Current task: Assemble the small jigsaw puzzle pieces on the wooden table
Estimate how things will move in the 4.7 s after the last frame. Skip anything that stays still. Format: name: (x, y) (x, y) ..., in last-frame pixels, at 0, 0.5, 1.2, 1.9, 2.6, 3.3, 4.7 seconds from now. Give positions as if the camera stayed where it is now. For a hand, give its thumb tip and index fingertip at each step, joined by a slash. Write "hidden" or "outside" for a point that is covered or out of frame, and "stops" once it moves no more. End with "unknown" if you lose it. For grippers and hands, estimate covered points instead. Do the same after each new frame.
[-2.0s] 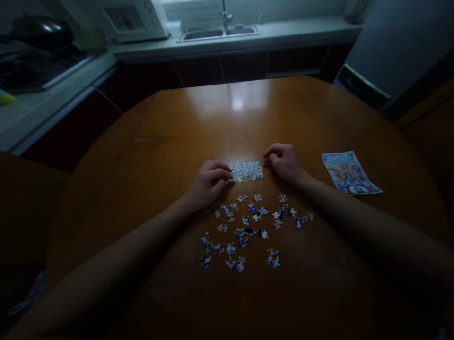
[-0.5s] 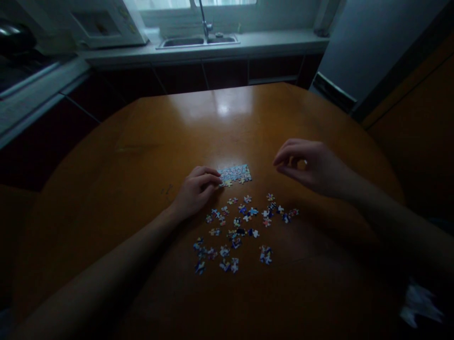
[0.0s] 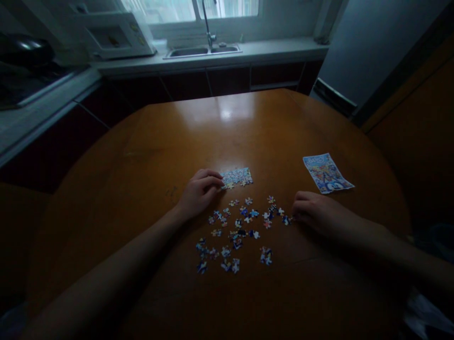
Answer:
small multicolored jigsaw piece: (294, 216) (293, 217) (246, 178) (231, 191) (237, 178) (237, 184) (239, 184)
left hand: (217, 185)/(223, 188) (216, 186)/(225, 189) (228, 193)/(234, 183) (232, 201)/(231, 195) (224, 190)/(227, 183) (223, 191)/(233, 187) (225, 194)/(238, 187)
right hand: (299, 216)/(297, 222) (301, 218)/(298, 223) (246, 183)/(246, 180) (234, 197)/(234, 192) (240, 182)/(238, 180) (239, 186)/(239, 185) (246, 180)/(241, 185)

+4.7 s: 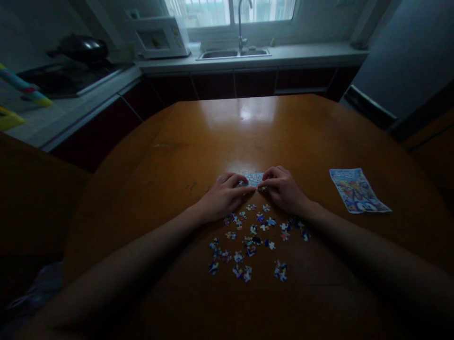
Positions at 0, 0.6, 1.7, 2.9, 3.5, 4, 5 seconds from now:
left hand: (242, 196)/(256, 191) (243, 196)/(255, 191) (242, 193)/(237, 183) (241, 188)/(238, 188) (235, 183)/(240, 183) (231, 184)/(239, 184) (232, 184)/(241, 186)
right hand: (265, 184)/(259, 189) (264, 187)/(257, 191) (269, 186)/(264, 181) (267, 184)/(262, 182) (274, 177)/(268, 177) (274, 178)/(269, 179) (274, 181)/(267, 185)

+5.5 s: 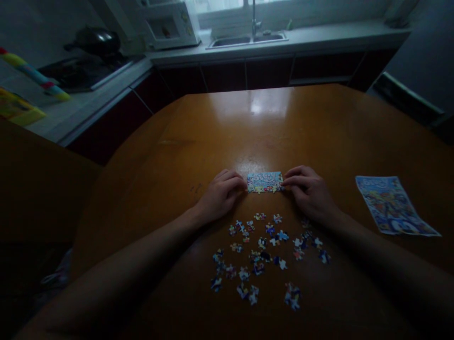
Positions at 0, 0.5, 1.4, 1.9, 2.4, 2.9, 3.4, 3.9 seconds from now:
small pale jigsaw piece: (262, 242) (262, 242) (262, 242) (262, 242) (262, 242) (263, 243) (263, 227) (263, 210)
left hand: (238, 188)/(247, 192) (241, 189)/(255, 191) (242, 188)/(250, 194) (240, 189)/(248, 196) (240, 188)/(248, 195) (239, 188)/(247, 196) (252, 202)/(258, 197) (260, 216)/(262, 209)
right hand: (289, 184)/(282, 190) (288, 188)/(283, 195) (291, 184)/(285, 189) (289, 184)/(285, 188) (268, 227)/(262, 230) (263, 244)/(260, 243) (273, 209)/(266, 210) (266, 213)/(266, 199)

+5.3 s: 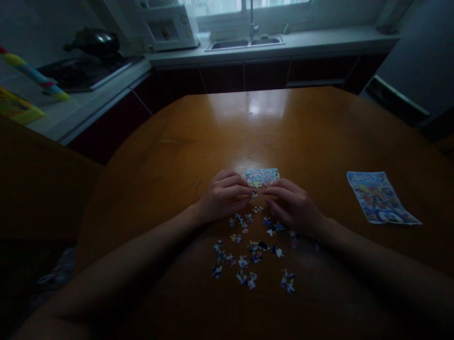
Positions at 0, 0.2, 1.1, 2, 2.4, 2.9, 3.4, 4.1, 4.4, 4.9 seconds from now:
left hand: (250, 199)/(250, 196) (247, 190)/(246, 190) (248, 192)/(249, 193) (238, 184)/(245, 188) (240, 186)/(249, 189) (242, 189)/(252, 190) (243, 189)/(253, 191) (241, 186)/(251, 192) (240, 185)/(252, 187) (239, 186)/(249, 195)
right hand: (268, 201)/(261, 197) (275, 188)/(268, 183) (273, 191)/(267, 184) (275, 189)/(268, 182) (276, 189)/(268, 182) (279, 186)/(269, 182) (282, 186)/(270, 182) stops

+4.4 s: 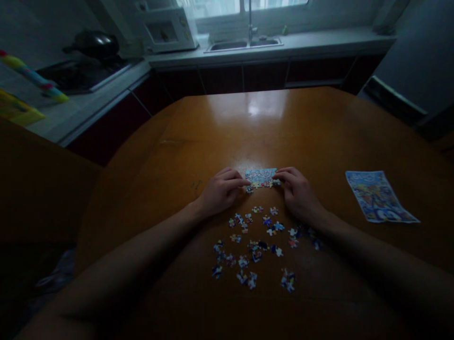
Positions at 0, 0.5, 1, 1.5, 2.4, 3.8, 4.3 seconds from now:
left hand: (240, 185)/(252, 187) (239, 186)/(248, 195) (238, 186)/(247, 195) (239, 186)/(248, 194) (239, 185)/(249, 189) stops
right hand: (285, 184)/(272, 181) (284, 183)/(272, 181) (284, 184)/(272, 181) (283, 184)/(272, 182) (282, 184)/(272, 181) (286, 179)/(280, 177) (259, 212)/(260, 211)

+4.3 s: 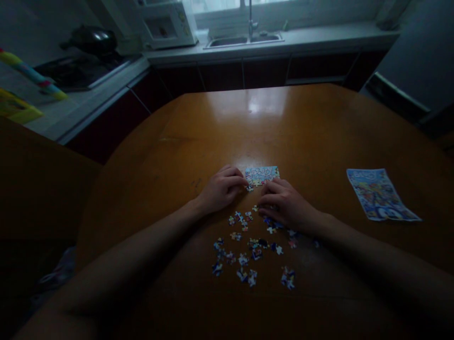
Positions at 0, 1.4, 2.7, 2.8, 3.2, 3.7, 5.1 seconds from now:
small yellowish jigsaw piece: (256, 208) (258, 196) (263, 187) (263, 185) (258, 185) (253, 188) (257, 185)
left hand: (238, 184)/(249, 188) (257, 204)/(258, 200) (247, 185)/(251, 188) (245, 186)/(250, 190) (239, 188)/(252, 192) (238, 188)/(252, 192) (244, 189)/(257, 189)
right hand: (259, 210)/(260, 209) (266, 202)/(253, 195) (267, 193)/(263, 194) (270, 189)/(266, 190) (264, 184)/(262, 188) (257, 189)/(256, 194) (270, 182)/(262, 186)

